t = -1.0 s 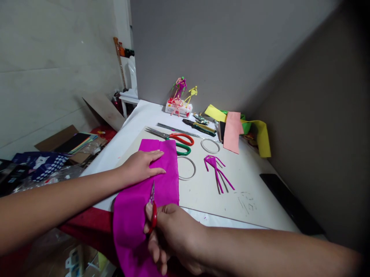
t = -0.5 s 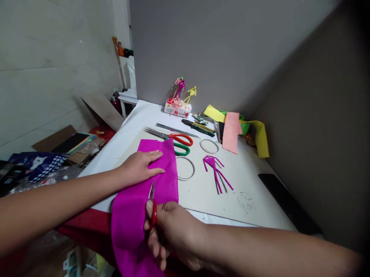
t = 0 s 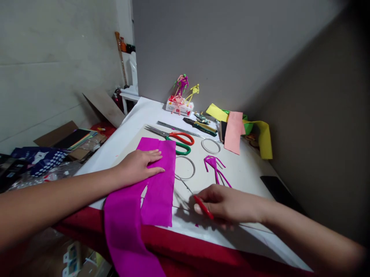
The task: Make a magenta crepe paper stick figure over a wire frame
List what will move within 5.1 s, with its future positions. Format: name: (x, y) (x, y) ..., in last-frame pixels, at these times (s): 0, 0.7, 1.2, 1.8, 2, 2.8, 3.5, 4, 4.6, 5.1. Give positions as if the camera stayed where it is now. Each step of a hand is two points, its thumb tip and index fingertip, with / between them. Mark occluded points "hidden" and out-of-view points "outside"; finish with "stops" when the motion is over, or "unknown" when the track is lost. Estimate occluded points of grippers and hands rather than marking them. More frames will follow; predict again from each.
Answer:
small red-handled scissors: (198, 201) (191, 190) (191, 186) (192, 186) (193, 185) (192, 183) (188, 184) (188, 184) (184, 183) (184, 182)
long magenta crepe paper strip: (136, 199) (134, 194) stops
right hand: (190, 214)/(205, 221) (190, 200)/(204, 199) (189, 196)/(203, 194) (192, 195)/(204, 194) (194, 194)/(205, 194) (195, 195)/(204, 191) (191, 196)/(201, 191) (191, 196)/(201, 193) (186, 196)/(198, 193) (184, 195)/(196, 191)

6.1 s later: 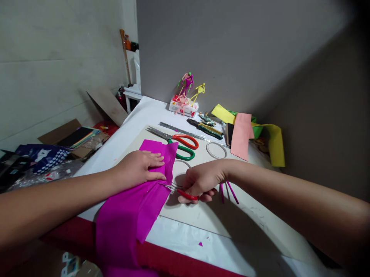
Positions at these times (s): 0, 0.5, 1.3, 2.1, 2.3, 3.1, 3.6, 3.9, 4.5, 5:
small red-handled scissors: (182, 193) (185, 194) (207, 213) (215, 205) (219, 218) (203, 203) (202, 201) (202, 200) stops
long magenta crepe paper strip: (131, 200) (131, 200) (138, 210) (154, 210) (152, 211) (152, 208) stops
left hand: (165, 179)/(167, 164) (164, 179)/(167, 164) (173, 188)/(171, 180) (186, 188)/(182, 172) (184, 189)/(181, 173) (182, 186)/(179, 175) (182, 185)/(182, 173) stops
right hand: (181, 210)/(196, 202) (189, 212)/(199, 206) (207, 223)/(210, 232) (219, 217)/(220, 225) (226, 237)/(237, 233) (208, 223)/(219, 215) (205, 221)/(217, 215) (204, 220)/(214, 215) (204, 222)/(215, 210) (202, 220)/(211, 213)

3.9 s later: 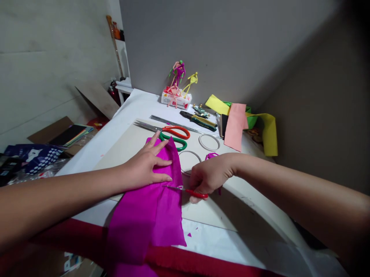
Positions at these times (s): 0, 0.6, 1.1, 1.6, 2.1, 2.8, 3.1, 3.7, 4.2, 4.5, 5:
small red-handled scissors: (190, 192) (187, 193) (187, 192) (187, 192) (187, 216) (184, 225) (171, 224) (163, 220) (163, 222) (164, 224) (183, 239)
right hand: (190, 212)/(203, 206) (189, 215)/(203, 202) (188, 212)/(200, 205) (188, 211)/(199, 203) (180, 232)/(199, 246) (171, 217)/(179, 267) (160, 219)/(165, 266) (154, 208)/(151, 247) (155, 210)/(149, 249) (154, 215)/(154, 260) (168, 247)/(185, 276)

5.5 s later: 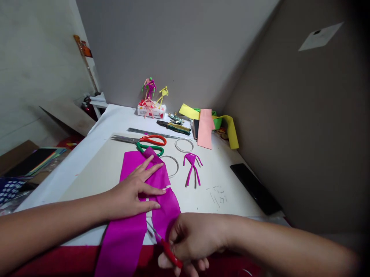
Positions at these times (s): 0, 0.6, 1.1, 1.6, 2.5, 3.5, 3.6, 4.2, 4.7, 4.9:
small red-handled scissors: (164, 245) (110, 244) (135, 188) (228, 130) hidden hidden hidden hidden hidden hidden
long magenta crepe paper strip: (128, 225) (118, 206) (104, 226) (204, 133) (217, 141) stops
small magenta crepe paper piece: (166, 209) (156, 166) (123, 130) (138, 145) (176, 145) (202, 174) (201, 176) (201, 175) (204, 177) (202, 182)
left hand: (157, 202)/(167, 192) (147, 167)/(150, 164) (117, 138)/(120, 137) (132, 148)/(132, 147) (163, 146)/(160, 143) (197, 175)/(189, 180) (199, 177)/(190, 183) (195, 178)/(194, 185) (192, 180)/(188, 186) (190, 180)/(189, 186)
right hand: (158, 267)/(179, 274) (114, 258)/(118, 233) (140, 199)/(141, 189) (226, 123)/(229, 121) (213, 134)/(205, 136) (200, 168)/(196, 164) (198, 173)/(192, 167) (196, 171)/(191, 176) (195, 175)/(191, 174) (198, 181)/(197, 184)

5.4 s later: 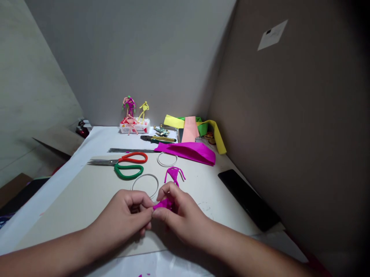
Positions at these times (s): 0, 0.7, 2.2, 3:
left hand: (161, 214)/(154, 219) (148, 175)/(149, 175) unknown
right hand: (153, 211)/(160, 203) (168, 186)/(160, 190) outside/(2, 154) (40, 204)/(88, 114)

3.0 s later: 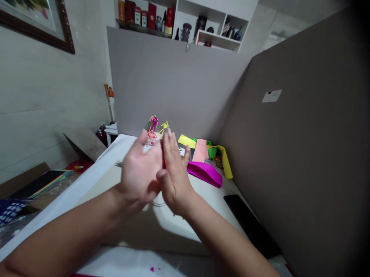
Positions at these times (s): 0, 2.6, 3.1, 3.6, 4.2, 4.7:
small magenta crepe paper piece: hidden (147, 139) (150, 141) (160, 152) hidden hidden
left hand: (147, 130)/(172, 130) (151, 130)/(157, 121) (152, 131)/(156, 123) (165, 143)/(171, 135) (161, 142)/(181, 136) unknown

